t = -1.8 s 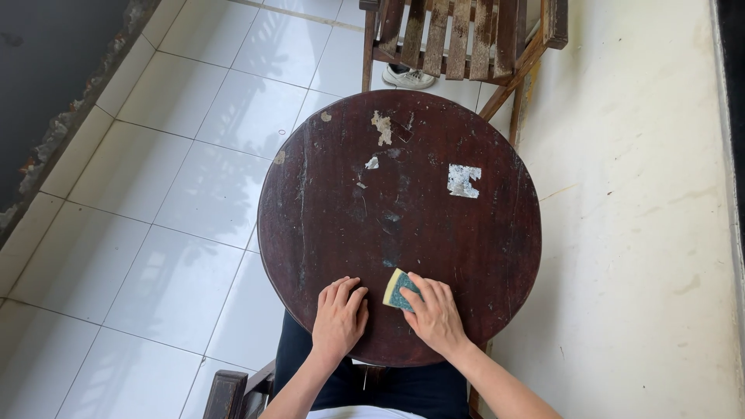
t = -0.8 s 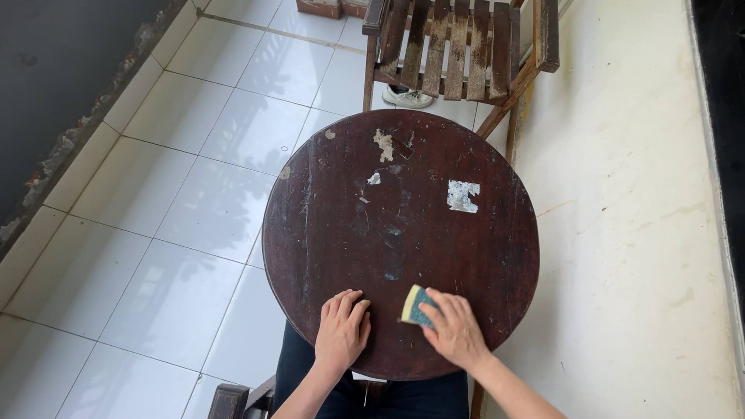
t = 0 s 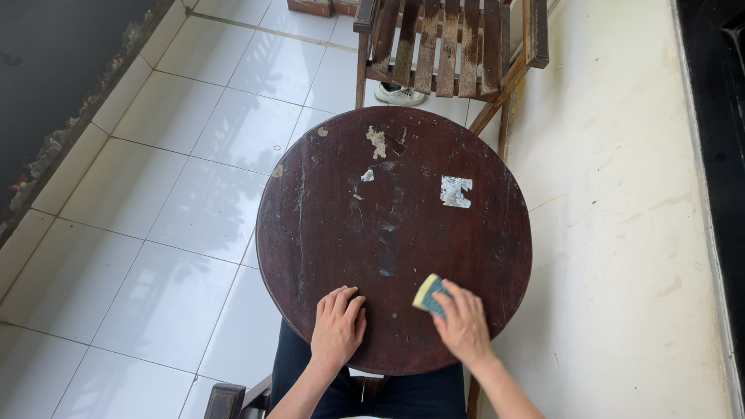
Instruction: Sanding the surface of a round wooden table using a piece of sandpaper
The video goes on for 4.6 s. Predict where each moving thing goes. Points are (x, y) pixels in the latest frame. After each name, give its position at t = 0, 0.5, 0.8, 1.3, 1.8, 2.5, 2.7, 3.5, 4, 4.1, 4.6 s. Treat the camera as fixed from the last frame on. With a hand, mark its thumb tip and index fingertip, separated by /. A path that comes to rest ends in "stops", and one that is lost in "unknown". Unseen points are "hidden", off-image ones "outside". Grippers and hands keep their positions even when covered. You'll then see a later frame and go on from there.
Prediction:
yellow and green sponge: (433, 296) (405, 317) (447, 311) (402, 338) (491, 276) (500, 278) (435, 292) (491, 284) (503, 285) (497, 290) (505, 290)
right hand: (432, 314)/(436, 292) (404, 336)/(406, 314) (448, 332)/(450, 309) (401, 357)/(392, 331) (486, 286)/(489, 270) (492, 292)/(503, 271) (430, 312)/(434, 284) (483, 299)/(494, 278) (494, 300)/(505, 279) (488, 302)/(500, 282) (496, 302)/(507, 284)

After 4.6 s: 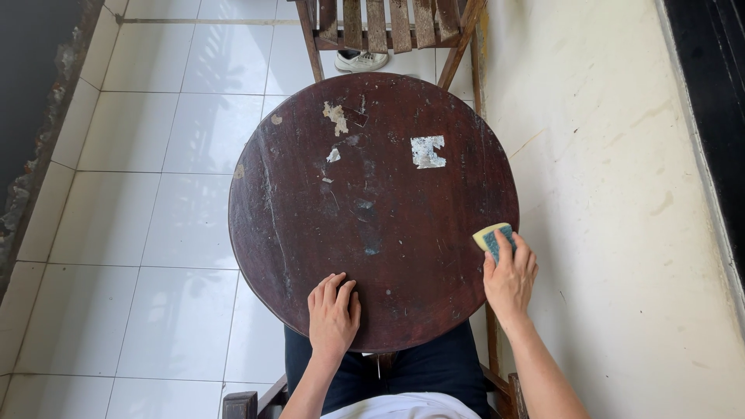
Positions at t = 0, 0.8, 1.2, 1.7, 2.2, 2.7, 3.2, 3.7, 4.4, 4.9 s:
yellow and green sponge: (496, 241) (499, 265) (489, 268) (486, 225) (477, 218) (482, 224) (456, 265) (505, 236) (393, 285) (408, 246)
right hand: (489, 255)/(498, 234) (490, 278)/(505, 255) (482, 283)/(491, 261) (479, 239)/(491, 217) (471, 233)/(479, 211) (479, 241)/(485, 216) (456, 284)/(456, 258) (501, 246)/(512, 225) (399, 302)/(385, 281) (411, 266)/(407, 241)

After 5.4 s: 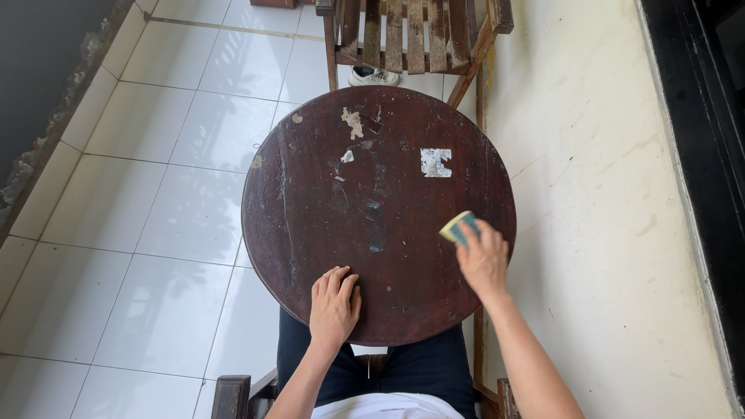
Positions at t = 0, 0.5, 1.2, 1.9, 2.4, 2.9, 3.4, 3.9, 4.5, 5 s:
yellow and green sponge: (461, 228) (387, 293) (406, 262) (410, 210) (412, 209) (390, 246) (379, 244) (385, 242) (390, 245) (392, 239)
right hand: (458, 246)/(462, 221) (392, 309)/(381, 287) (408, 278)/(404, 256) (409, 222)/(416, 199) (412, 226)/(415, 200) (396, 262)/(387, 242) (384, 258)/(375, 239) (389, 259)/(383, 237) (394, 261)/(388, 241) (394, 255)/(390, 234)

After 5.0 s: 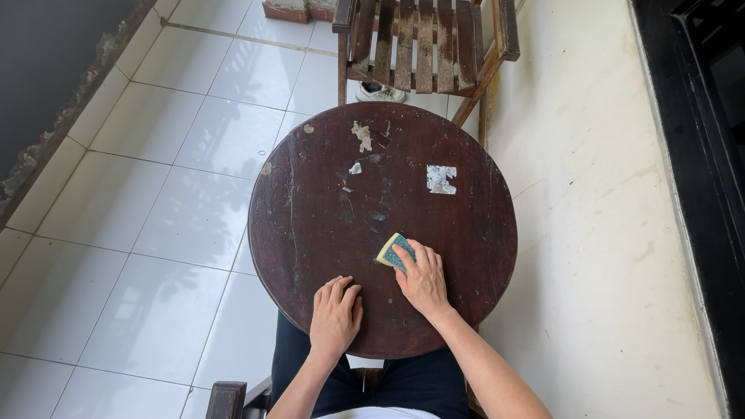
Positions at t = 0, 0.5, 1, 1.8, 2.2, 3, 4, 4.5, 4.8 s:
yellow and green sponge: (396, 251) (401, 267) (343, 255) (368, 236) (436, 223) (433, 238) (446, 214) (393, 260) (455, 212)
right hand: (397, 268)/(395, 247) (404, 283)/(398, 262) (350, 268)/(341, 246) (373, 247)/(368, 228) (433, 238)/(436, 218) (433, 253)/(434, 232) (442, 226)/(448, 208) (397, 277)/(392, 254) (451, 228)/(455, 208)

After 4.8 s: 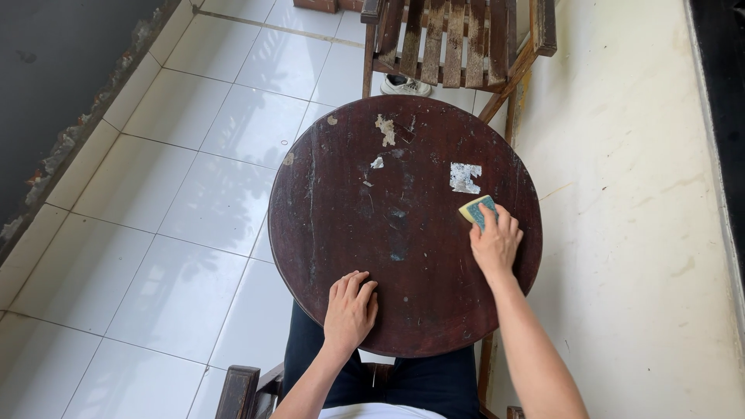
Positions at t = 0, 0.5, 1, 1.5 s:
yellow and green sponge: (478, 211) (386, 258) (414, 171) (372, 157)
right hand: (473, 227)/(478, 207) (391, 277)/(384, 254) (413, 186)/(414, 166) (379, 172)/(374, 151)

